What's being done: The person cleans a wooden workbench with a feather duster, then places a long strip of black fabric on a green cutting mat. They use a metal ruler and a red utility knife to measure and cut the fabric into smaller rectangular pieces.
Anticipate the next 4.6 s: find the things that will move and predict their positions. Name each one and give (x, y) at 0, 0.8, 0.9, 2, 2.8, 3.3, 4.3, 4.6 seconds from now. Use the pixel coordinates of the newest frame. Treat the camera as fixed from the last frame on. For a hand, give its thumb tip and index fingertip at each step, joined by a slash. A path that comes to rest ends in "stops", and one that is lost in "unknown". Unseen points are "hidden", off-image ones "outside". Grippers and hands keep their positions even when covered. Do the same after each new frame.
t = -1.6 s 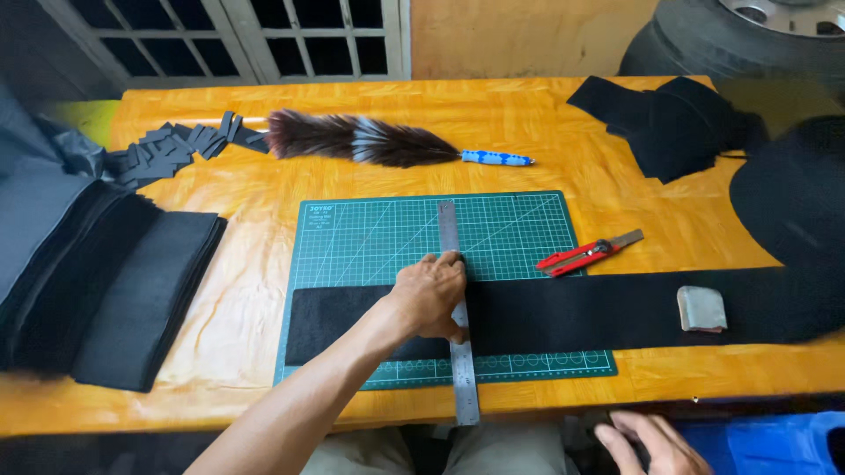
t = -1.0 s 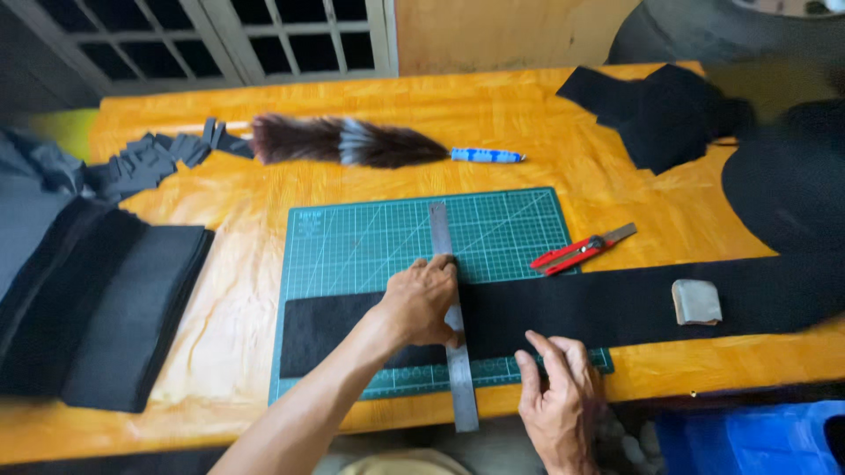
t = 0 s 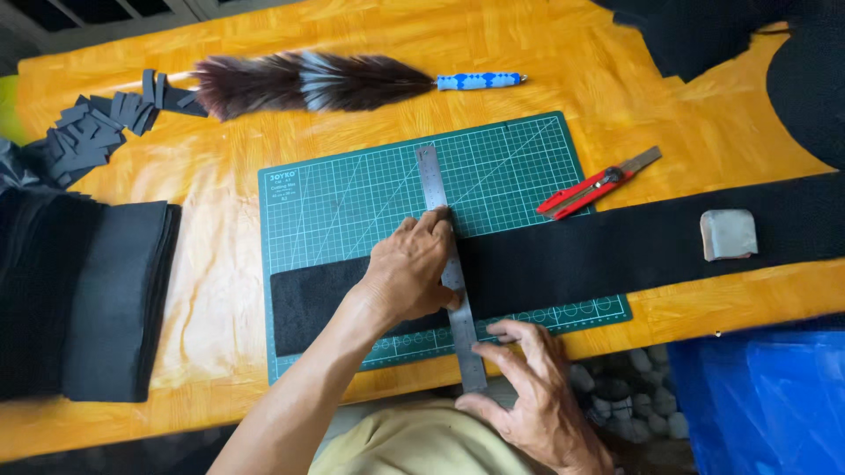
left hand: (457, 307)/(444, 236) (458, 308)/(445, 236) (457, 308)/(444, 236) (466, 304)/(447, 235) (457, 310)/(445, 233) (459, 310)/(447, 230) (463, 327)/(449, 241) (462, 323)/(447, 247)
right hand: (456, 398)/(475, 349) (493, 364)/(495, 338) (494, 353)/(492, 330) (460, 344)/(454, 305) (474, 354)/(469, 317) (481, 387)/(475, 349) (494, 381)/(504, 306) (492, 405)/(505, 303)

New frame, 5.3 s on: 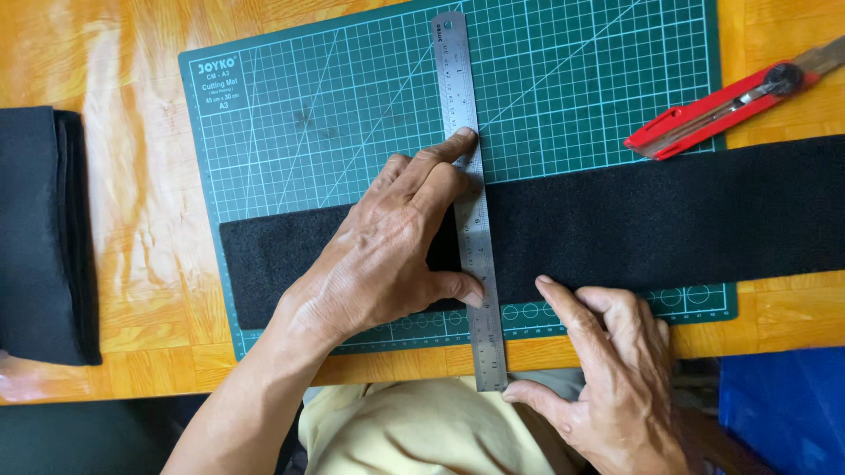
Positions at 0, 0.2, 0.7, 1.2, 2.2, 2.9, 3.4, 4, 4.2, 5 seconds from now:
metal ruler: (470, 203) (469, 204) (470, 205) (470, 203) (470, 203) (473, 218) (475, 220) stops
left hand: (478, 305)/(468, 192) (477, 306)/(467, 195) (477, 307)/(460, 200) (479, 305)/(465, 195) (478, 307)/(463, 194) (474, 311)/(462, 182) (479, 313)/(459, 198) (481, 313)/(450, 217) (480, 313)/(454, 209) (478, 314)/(447, 221)
right hand: (509, 398)/(546, 282) (508, 396)/(546, 280) (500, 419)/(545, 279) (492, 402)/(543, 281) (494, 397)/(544, 280) (496, 394)/(541, 280) stops

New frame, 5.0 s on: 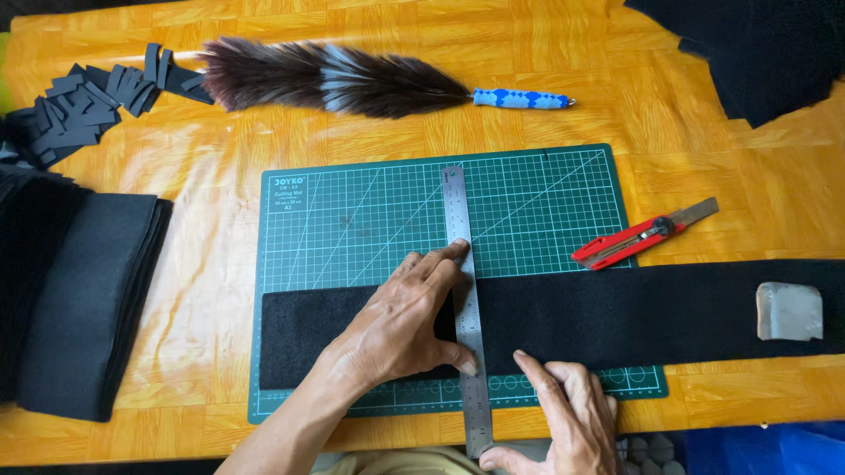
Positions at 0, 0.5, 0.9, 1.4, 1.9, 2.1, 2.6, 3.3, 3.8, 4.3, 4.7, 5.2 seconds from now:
left hand: (469, 377)/(449, 299) (470, 378)/(455, 289) (470, 378)/(453, 293) (470, 377)/(453, 293) (468, 378)/(452, 296) (469, 377)/(454, 292) (465, 375)/(455, 282) (467, 395)/(452, 302) (469, 398)/(452, 303) (464, 400)/(456, 298) (472, 393)/(454, 301) (470, 390)/(458, 288)
right hand: (480, 463)/(521, 356) (481, 464)/(521, 354) (480, 466)/(520, 355) (479, 464)/(520, 354) (479, 463)/(520, 355) (479, 458)/(520, 353) (479, 461)/(520, 354) (476, 459)/(518, 356) (480, 461)/(518, 356) (470, 461)/(516, 351) (470, 461)/(516, 351) (571, 354)/(580, 314)

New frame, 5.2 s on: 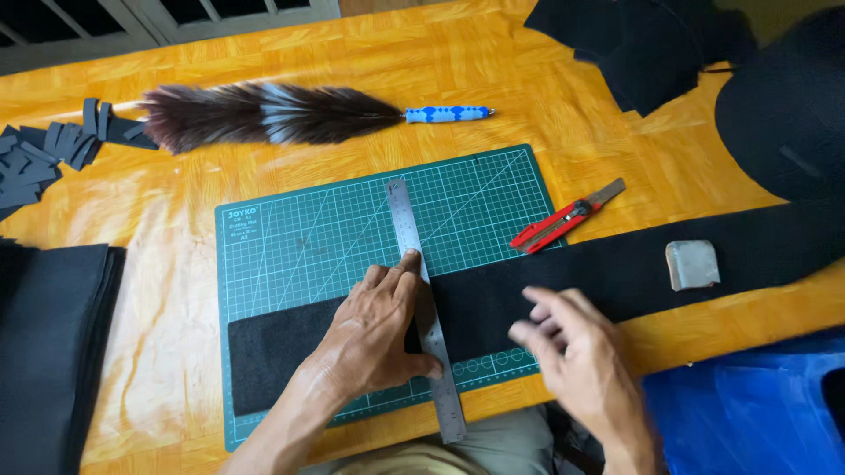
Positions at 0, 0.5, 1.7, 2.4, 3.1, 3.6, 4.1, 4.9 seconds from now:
red utility knife: (565, 218) (554, 221) (433, 189) stops
right hand: (518, 329)/(522, 294) (548, 195)/(610, 177) (389, 216)/(435, 186) stops

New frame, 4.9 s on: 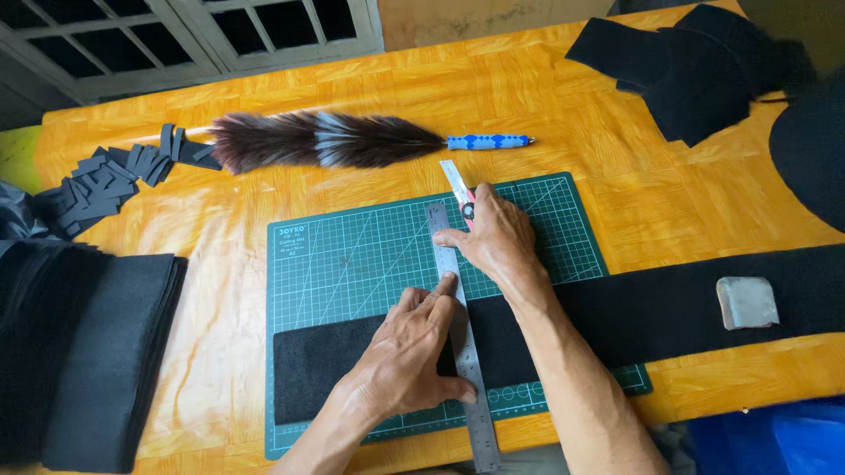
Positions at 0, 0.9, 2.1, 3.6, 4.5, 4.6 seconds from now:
right hand: (432, 240)/(470, 212) (430, 233)/(473, 211) (436, 232)/(472, 205) (438, 230)/(470, 221) (434, 234)/(457, 225) (435, 234)/(455, 223)

